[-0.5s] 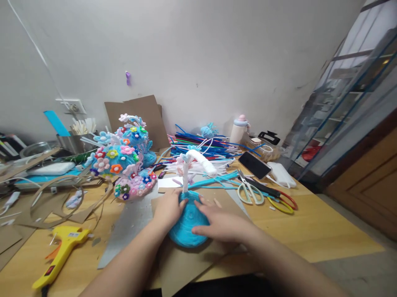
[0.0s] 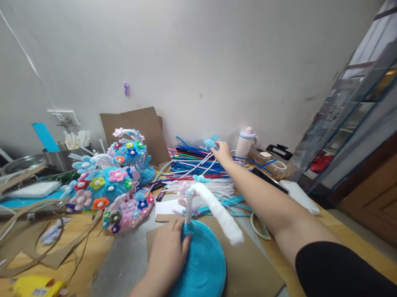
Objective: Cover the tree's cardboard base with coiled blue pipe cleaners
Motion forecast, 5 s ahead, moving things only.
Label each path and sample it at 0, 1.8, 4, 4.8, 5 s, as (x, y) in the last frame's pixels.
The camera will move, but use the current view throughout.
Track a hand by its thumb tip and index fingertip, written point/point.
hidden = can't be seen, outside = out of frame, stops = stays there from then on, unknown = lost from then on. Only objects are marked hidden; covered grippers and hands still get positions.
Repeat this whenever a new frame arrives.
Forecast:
white pipe-cleaner tree with round blue base: (197, 252) outside stops
light blue pipe-cleaner jellyfish: (211, 144) outside hidden outside outside
left hand: (187, 234)/(186, 222) outside unknown
right hand: (210, 147)/(212, 143) outside outside outside outside

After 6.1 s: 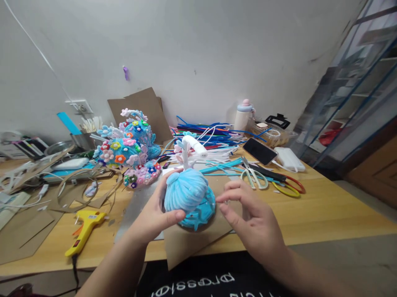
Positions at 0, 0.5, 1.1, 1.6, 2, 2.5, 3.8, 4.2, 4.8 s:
light blue pipe-cleaner jellyfish: (185, 191) (184, 183) (173, 177) (174, 179) (183, 185) (182, 186) (177, 181) (184, 178) (186, 179)
left hand: (185, 212)/(181, 171) (196, 196)/(174, 164) (174, 185)/(164, 164) (162, 191)/(176, 168) (174, 198)/(181, 171) (178, 200)/(176, 171) (180, 205)/(174, 161) (186, 199)/(185, 156) (186, 198)/(187, 158)
right hand: (219, 205)/(216, 204) (199, 213)/(194, 216) (198, 229)/(189, 202) (217, 230)/(199, 213) (201, 212)/(192, 222) (197, 211)/(196, 221) (214, 199)/(208, 195) (212, 196)/(213, 202) (217, 176)/(214, 168)

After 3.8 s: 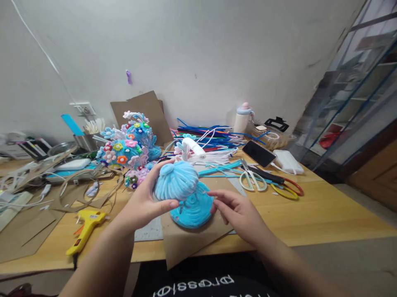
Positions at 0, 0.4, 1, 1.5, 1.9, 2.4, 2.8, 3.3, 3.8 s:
light blue pipe-cleaner jellyfish: (177, 181) (183, 178) (185, 179) (187, 183) (200, 177) (208, 176) (200, 184) (201, 180) (206, 176)
left hand: (179, 204)/(173, 162) (185, 198)/(185, 158) (184, 197)/(186, 160) (182, 197)/(188, 161) (184, 196)/(182, 189) (192, 217)/(200, 221) (175, 219)/(175, 219) (176, 219)/(180, 216) (182, 218)/(181, 203)
right hand: (213, 200)/(206, 196) (211, 197)/(211, 203) (215, 177)/(212, 169) (197, 190)/(191, 167) (203, 182)/(208, 164) (211, 184)/(217, 164) (204, 203)/(211, 168) (208, 195)/(213, 162) (215, 189)/(218, 160)

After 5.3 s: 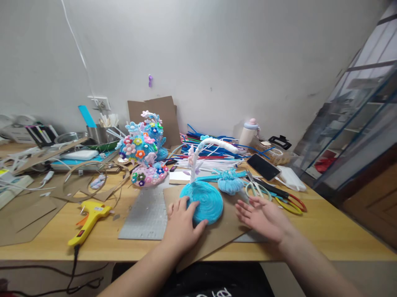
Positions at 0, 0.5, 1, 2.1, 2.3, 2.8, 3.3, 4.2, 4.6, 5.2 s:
white pipe-cleaner tree with round blue base: (202, 199) (204, 199) (205, 198) (206, 203) (204, 200) (205, 199) (202, 200) (190, 206) (192, 206) (199, 208)
left hand: (205, 221)/(200, 203) (196, 195)/(191, 184) (204, 202)/(201, 190) (205, 204)/(202, 191) (204, 205)/(201, 191) (204, 204)/(201, 190) (190, 207)/(188, 195) (185, 194)/(183, 187) (185, 209)/(180, 191) (184, 207)/(182, 192)
right hand: (245, 195)/(245, 197) (231, 155)/(236, 131) (204, 156)/(200, 154) (154, 154)/(154, 161) (170, 147)/(166, 151) (217, 170)/(214, 159) (208, 229)/(210, 204) (211, 267)/(200, 229) (209, 209)/(208, 195) (217, 210)/(215, 214)

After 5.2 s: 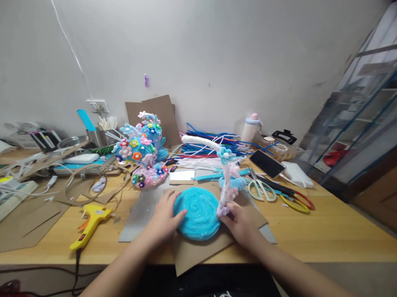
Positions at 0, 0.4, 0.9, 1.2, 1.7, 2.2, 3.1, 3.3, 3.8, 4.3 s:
left hand: (184, 208)/(182, 193) (187, 203)/(186, 193) (186, 181)/(184, 174) (204, 140)/(195, 153) (204, 142)/(206, 150) (190, 130)/(204, 137) (218, 145)/(209, 153) (219, 146)/(211, 153) (185, 125)/(199, 138) (190, 149)/(201, 142)
right hand: (217, 211)/(216, 215) (200, 226)/(201, 229) (197, 228)/(194, 225) (197, 227)/(194, 225) (196, 228)/(192, 224) (197, 227)/(197, 230) (199, 227)/(205, 237) (199, 227)/(203, 236) (197, 227)/(193, 226) (197, 227)/(193, 225)

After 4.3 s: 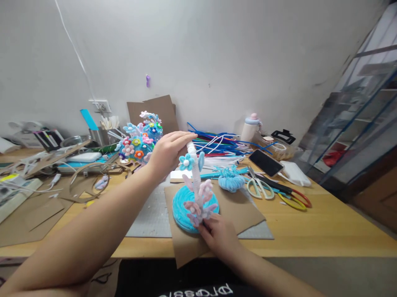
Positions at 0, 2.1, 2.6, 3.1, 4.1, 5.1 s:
right hand: (197, 223)/(193, 221) (198, 223)/(198, 227) (199, 221)/(200, 224) (206, 223)/(208, 228) (199, 216)/(203, 221) (201, 220)/(205, 230)

